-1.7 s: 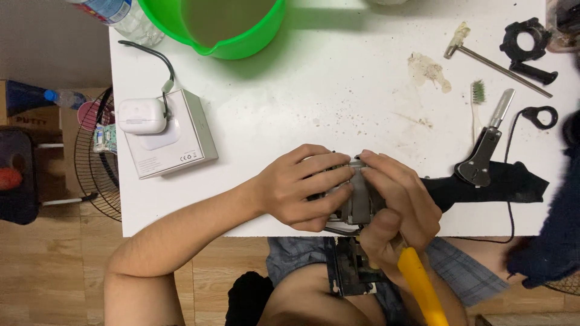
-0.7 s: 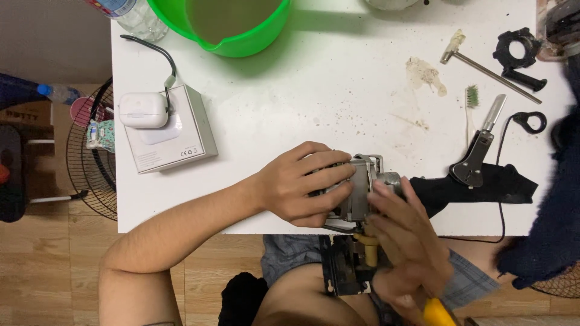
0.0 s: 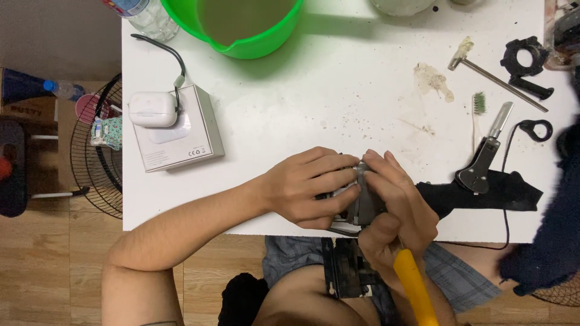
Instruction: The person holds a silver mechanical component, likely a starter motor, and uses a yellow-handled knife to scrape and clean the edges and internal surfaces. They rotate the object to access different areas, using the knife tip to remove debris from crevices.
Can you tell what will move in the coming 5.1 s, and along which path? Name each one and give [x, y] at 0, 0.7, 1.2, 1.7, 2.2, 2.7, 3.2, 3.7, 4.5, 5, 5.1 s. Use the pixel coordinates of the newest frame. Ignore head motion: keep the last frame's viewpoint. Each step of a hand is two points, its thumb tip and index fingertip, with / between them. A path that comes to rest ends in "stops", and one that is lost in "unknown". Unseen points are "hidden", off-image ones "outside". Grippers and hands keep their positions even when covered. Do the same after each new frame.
yellow-handled knife: [402, 254] [412, 314] [461, 315] [457, 303] [451, 304] [439, 299] [475, 304] [427, 249] [411, 250] [405, 253] [404, 256]
left hand: [337, 214]/[356, 191] [336, 210]/[355, 189] [333, 250]/[361, 220] [340, 252]/[357, 242] [328, 212]/[348, 194] [335, 194]/[359, 173] [337, 193]/[360, 173] [337, 199]/[359, 168] [338, 193]/[359, 167] stops
right hand: [391, 217]/[365, 175] [394, 256]/[385, 216] [402, 269]/[379, 254] [455, 293]/[386, 266] [447, 291]/[378, 264] [433, 292]/[355, 269] [474, 293]/[401, 235] [415, 210]/[375, 167] [404, 221]/[372, 174] [393, 203]/[370, 178] [397, 213]/[369, 180]

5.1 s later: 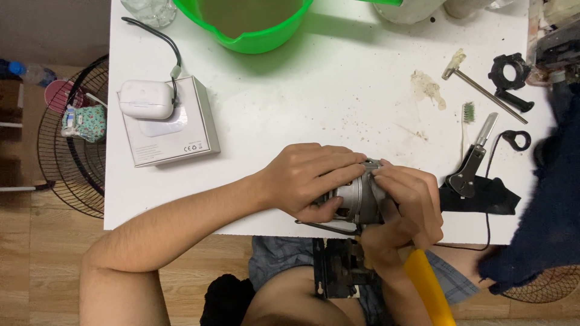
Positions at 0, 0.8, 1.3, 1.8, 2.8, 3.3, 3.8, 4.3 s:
silver electric motor assembly: [355, 197] [355, 197] [367, 194] [374, 194] [353, 194] stops
yellow-handled knife: [414, 257] [417, 310] [439, 315] [442, 310] [434, 250] [422, 245] [424, 245] [416, 258]
left hand: [340, 192]/[364, 169] [340, 191]/[369, 177] [339, 207]/[366, 179] [343, 212]/[359, 181] [340, 201]/[362, 167] stops
right hand: [412, 215]/[376, 181] [389, 255]/[368, 228] [437, 306]/[370, 248] [429, 288]/[368, 250] [431, 234]/[377, 180] [416, 227]/[376, 172] [420, 229]/[378, 173] [412, 234]/[373, 182]

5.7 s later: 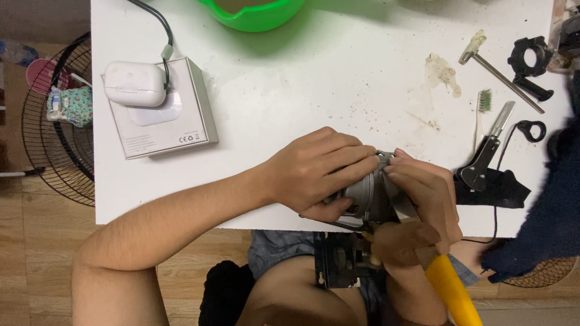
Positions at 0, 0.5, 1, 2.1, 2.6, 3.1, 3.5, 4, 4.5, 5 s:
silver electric motor assembly: [365, 191] [365, 190] [376, 188] [388, 191] [386, 192] [379, 190] [379, 186] [372, 178] [375, 167] [376, 167]
yellow-handled knife: [436, 263] [436, 309] [501, 302] [486, 283] [484, 285] [480, 286] [483, 287] [487, 264] [463, 246] [441, 230]
left hand: [352, 195]/[376, 163] [351, 195]/[375, 163] [354, 196]/[377, 162] [361, 201]/[384, 171] [356, 239]/[379, 188] [345, 270]/[384, 233] [335, 198]/[373, 160] [345, 166]/[375, 154] [343, 152]/[373, 151] [343, 150]/[371, 149]
right hand: [434, 240]/[389, 175] [393, 235]/[383, 214] [497, 294]/[411, 256] [482, 272]/[412, 257] [480, 274]/[409, 258] [477, 276]/[407, 260] [483, 280]/[407, 255] [498, 264]/[421, 223] [446, 214]/[407, 199] [395, 199]/[394, 181]

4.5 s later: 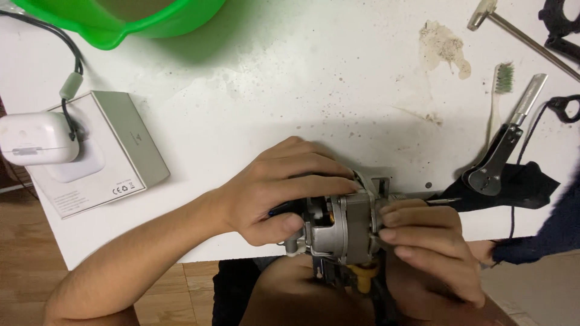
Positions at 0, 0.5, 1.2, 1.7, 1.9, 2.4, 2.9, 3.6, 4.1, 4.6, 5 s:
silver electric motor assembly: [348, 227] [350, 224] [344, 232] [344, 238] [345, 237] [354, 245] [363, 252] [362, 245] [362, 241] [365, 233] [368, 224]
yellow-handled knife: outside [436, 313] outside outside outside outside [490, 309] [463, 248] [470, 235] [500, 135] [474, 138]
left hand: [300, 220]/[350, 192] [300, 217]/[348, 187] [302, 219]/[348, 188] [305, 221]/[347, 189] [304, 220]/[348, 190] [316, 226]/[351, 193] [328, 237]/[356, 199] [327, 227]/[354, 195] [326, 228]/[353, 193] [332, 225]/[351, 189] [338, 217]/[354, 185]
right hand: [444, 295]/[397, 253] [379, 259]/[378, 232] [375, 300]/[375, 253] outside/[375, 285] outside/[375, 288] [435, 306]/[405, 278] [433, 271]/[429, 248] [514, 247]/[440, 211] [473, 215]/[486, 220] [501, 94]/[496, 78] [469, 122]/[454, 103]

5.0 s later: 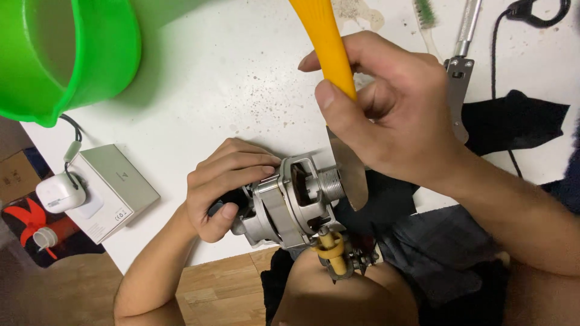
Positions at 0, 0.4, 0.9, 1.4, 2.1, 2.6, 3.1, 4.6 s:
silver electric motor assembly: [282, 208] [281, 209] [282, 210] [280, 209] [278, 211] [277, 213] [270, 220] [280, 216]
yellow-handled knife: [341, 101] [366, 155] [346, 158] [342, 157] [324, 179] [335, 184] [337, 175] [541, 201]
left hand: [234, 208]/[271, 174] [231, 206]/[269, 173] [231, 207]/[269, 172] [229, 206]/[267, 173] [230, 208]/[267, 173] [228, 207]/[266, 173] [223, 214]/[265, 177] [231, 210]/[269, 175]
right hand: [318, 89]/[311, 73] [347, 152]/[341, 102] [321, 142]/[320, 107] [320, 142]/[321, 101] [294, 152]/[293, 111] [304, 151]/[312, 114] [309, 154]/[316, 112] [577, 241]/outside

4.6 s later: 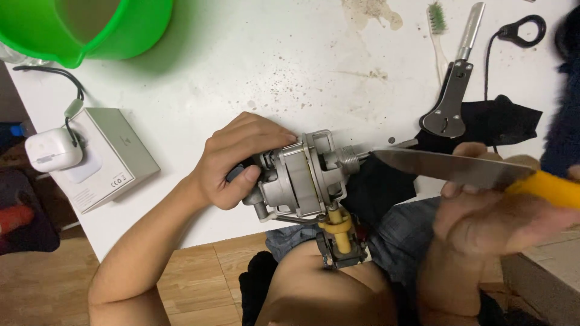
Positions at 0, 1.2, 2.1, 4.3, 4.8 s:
yellow-handled knife: [521, 182] [482, 205] [398, 224] [475, 218] [440, 258]
left hand: [255, 168]/[289, 145] [334, 68]/[354, 76] [337, 104]/[359, 137] [329, 102]/[344, 137] [332, 105]/[341, 144]
right hand: [550, 211]/[555, 173] [457, 205]/[491, 218] [399, 209]/[414, 246] [455, 219]/[455, 220] [457, 235]/[431, 239]

